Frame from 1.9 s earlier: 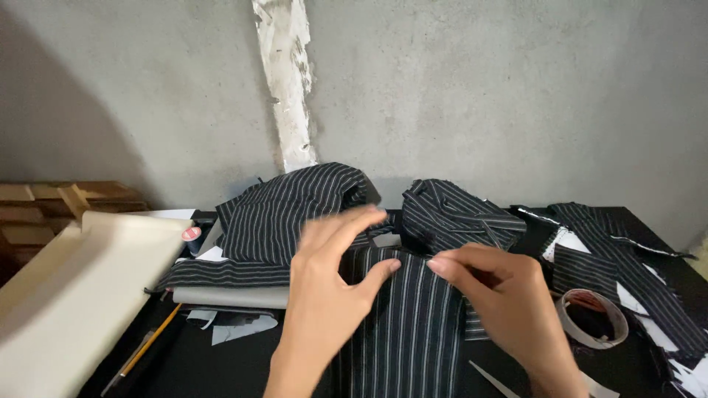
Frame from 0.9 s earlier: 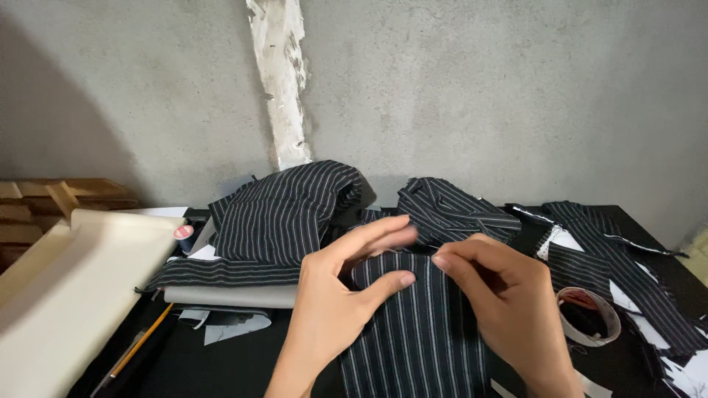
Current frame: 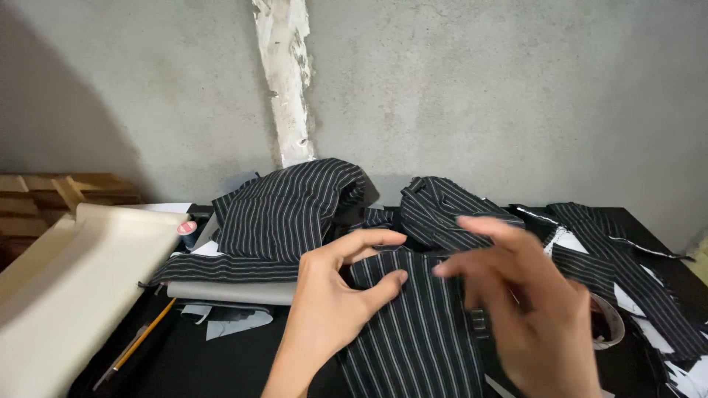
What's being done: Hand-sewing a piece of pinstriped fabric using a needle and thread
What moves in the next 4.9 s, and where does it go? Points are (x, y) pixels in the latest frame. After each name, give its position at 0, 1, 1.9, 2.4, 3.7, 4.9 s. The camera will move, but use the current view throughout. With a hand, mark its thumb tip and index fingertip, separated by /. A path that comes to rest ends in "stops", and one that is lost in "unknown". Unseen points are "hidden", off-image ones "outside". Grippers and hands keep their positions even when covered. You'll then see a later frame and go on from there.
black pinstriped fabric piece: (412, 326) (397, 329) (401, 329) (397, 317) (386, 309) (405, 351)
sewing needle with thread: hidden (403, 275) (398, 277) (395, 279) (384, 246) hidden
left hand: (404, 276)/(406, 240) (403, 278)/(391, 240) (392, 273)/(366, 301) (380, 267)/(334, 286) (379, 262)/(344, 279) (416, 311)/(354, 283)
right hand: (478, 260)/(462, 223) (418, 283)/(420, 309) (410, 281)/(400, 305) (400, 290)/(399, 291) (438, 309)/(458, 280) (528, 221)/(544, 211)

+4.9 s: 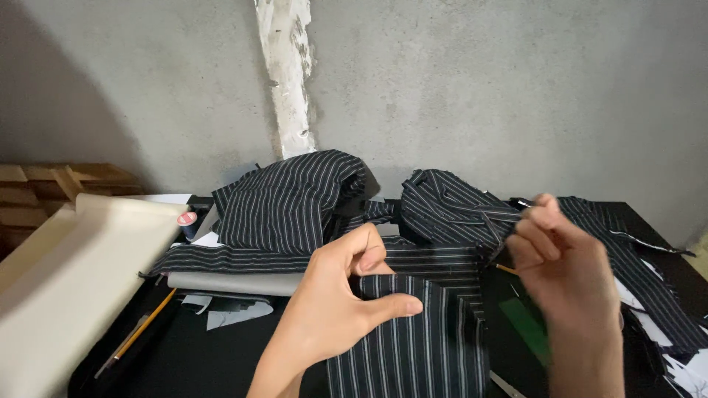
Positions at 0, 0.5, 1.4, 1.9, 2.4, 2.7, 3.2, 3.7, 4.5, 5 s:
black pinstriped fabric piece: (409, 343) (411, 343) (423, 309) (422, 321) (418, 323) (417, 324) (406, 318) (406, 321) (411, 323) (421, 319)
sewing needle with thread: hidden (506, 194) hidden hidden (428, 244) (465, 233) (542, 209) (424, 273) (417, 270) (416, 270)
left hand: (421, 303)/(358, 275) (423, 302)/(366, 280) (407, 250)/(390, 211) (409, 261)/(408, 240) (414, 272)/(411, 261) (414, 268)/(408, 281) (401, 259)/(401, 256) (408, 263)/(401, 271) (407, 269)/(395, 292) (398, 271)/(394, 290)
right hand: (534, 214)/(550, 204) (516, 210)/(505, 199) (448, 243)/(445, 244) (437, 255)/(435, 254) (435, 259)/(430, 262) (429, 260)/(426, 268) (523, 225)/(522, 198) (439, 288)/(423, 306) (435, 291)/(416, 301) (431, 285)/(423, 320)

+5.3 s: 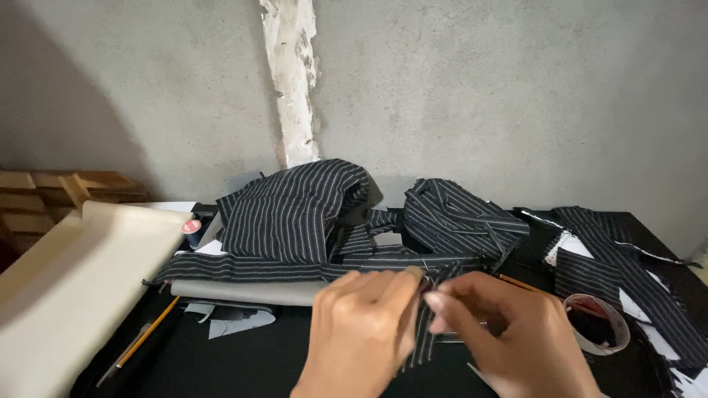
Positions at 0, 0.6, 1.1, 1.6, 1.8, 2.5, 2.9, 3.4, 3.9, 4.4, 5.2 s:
black pinstriped fabric piece: (424, 316) (410, 322) (427, 335) (427, 338) (439, 307) (439, 296) (429, 293) (425, 296) (426, 313) (423, 304) (465, 323)
sewing needle with thread: (415, 273) (412, 260) (403, 256) (414, 265) (425, 272) (419, 273) (402, 260) (412, 264) (430, 282) (457, 290) (503, 303)
left hand: (413, 285)/(415, 281) (413, 279)/(411, 261) (419, 285)/(413, 274) (426, 296)/(426, 291) (422, 276)/(417, 303) (409, 279)/(423, 281) (406, 267)/(407, 281) (405, 270)/(410, 275) (410, 275)/(413, 271) (408, 273)/(408, 267) (418, 300)/(448, 324)
right hand: (439, 295)/(432, 320) (457, 330)/(450, 309) (495, 278)/(492, 273) (555, 242)/(531, 225) (572, 257)/(543, 243) (436, 307)/(452, 321) (475, 326)/(479, 351) (433, 303)/(440, 303) (442, 303)/(466, 254) (443, 282)/(447, 276) (525, 306)/(504, 284)

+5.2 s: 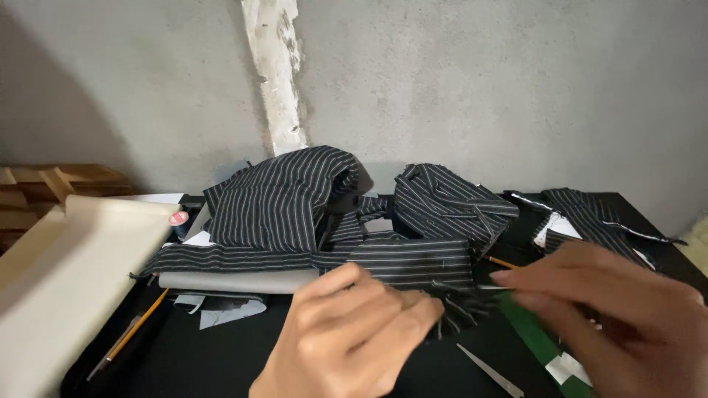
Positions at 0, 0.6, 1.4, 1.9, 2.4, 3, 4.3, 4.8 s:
black pinstriped fabric piece: (454, 310) (476, 354) (461, 366) (444, 336) (440, 331) (417, 328) (417, 335) (408, 330)
sewing needle with thread: (493, 287) (480, 348) hidden hidden hidden hidden hidden hidden
left hand: (405, 288)/(436, 311) (444, 328)/(467, 344) (461, 334)/(464, 330) (422, 281)/(416, 291) (420, 278)/(411, 291) (414, 269)/(406, 278) (417, 268)/(410, 278) (411, 265)/(400, 278)
right hand: (516, 290)/(495, 269) (517, 330)/(493, 338) (452, 288)/(458, 317) (493, 281)/(423, 239) (442, 272)/(410, 275) (473, 232)/(450, 216) (414, 262)/(408, 266) (661, 242)/(646, 245)

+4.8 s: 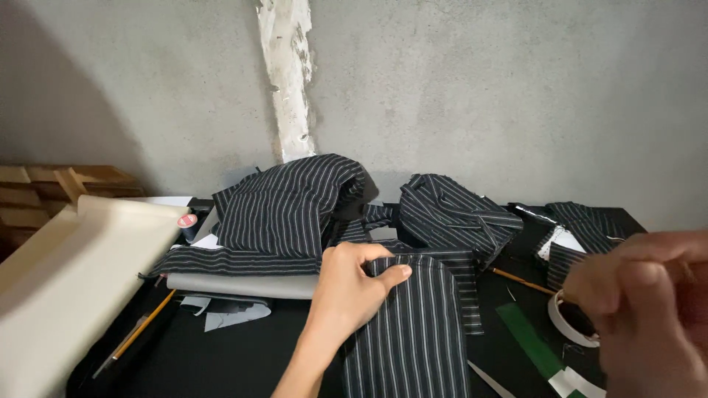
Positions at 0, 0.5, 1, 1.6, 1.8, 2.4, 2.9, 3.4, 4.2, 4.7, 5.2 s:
left hand: (411, 268)/(401, 280) (412, 277)/(411, 287) (410, 274)/(402, 290) (404, 265)/(395, 258) (402, 261)/(391, 219) (398, 262)/(397, 228) (405, 267)/(388, 245) (391, 260)/(356, 235) (398, 262)/(356, 249) (403, 274)/(347, 274) (398, 269)/(369, 314)
right hand: (639, 248)/(628, 252) (432, 285)/(438, 315) (426, 290)/(430, 328) (428, 287)/(423, 303) (435, 287)/(428, 302) (439, 287)/(428, 295) (429, 280)/(435, 307) (432, 282)/(443, 314) (432, 294)/(440, 309) (430, 288)/(437, 317) (426, 277)/(423, 305)

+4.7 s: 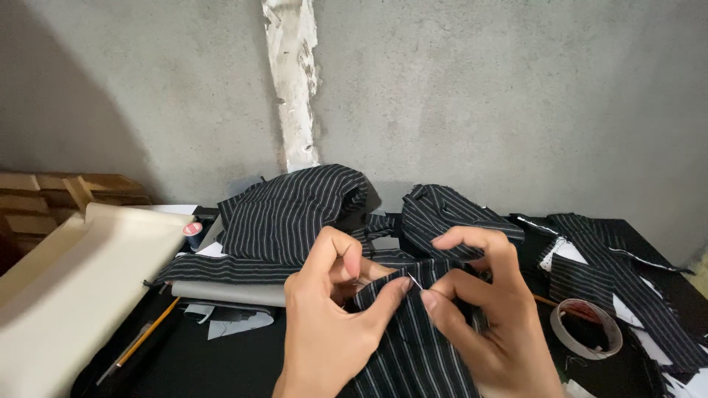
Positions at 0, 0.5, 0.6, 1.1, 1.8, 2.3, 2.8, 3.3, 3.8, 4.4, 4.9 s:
black pinstriped fabric piece: (412, 336) (424, 332) (423, 332) (411, 320) (430, 348) (430, 352) (424, 327) (427, 328) (430, 307) (430, 290) (444, 276)
sewing needle with thread: (416, 282) (413, 277) (412, 275) (405, 258) (467, 233) (504, 218) hidden hidden hidden hidden hidden
left hand: (406, 281)/(353, 280) (402, 276)/(374, 319) (401, 275)/(377, 321) (390, 267)/(363, 311) (426, 299)/(367, 298) (431, 303)/(370, 300) (418, 265)/(390, 248) (421, 282)/(406, 237) (415, 300)/(411, 291) (375, 268)/(372, 298) (393, 245)/(386, 207)
right hand: (433, 295)/(440, 324) (429, 284)/(425, 311) (428, 281)/(426, 310) (425, 279)/(416, 301) (498, 241)/(474, 237) (508, 223)/(516, 193) (449, 267)/(442, 268) (453, 262)/(446, 261) (488, 231)/(479, 234) (512, 213)/(494, 221) (504, 222)/(516, 276)

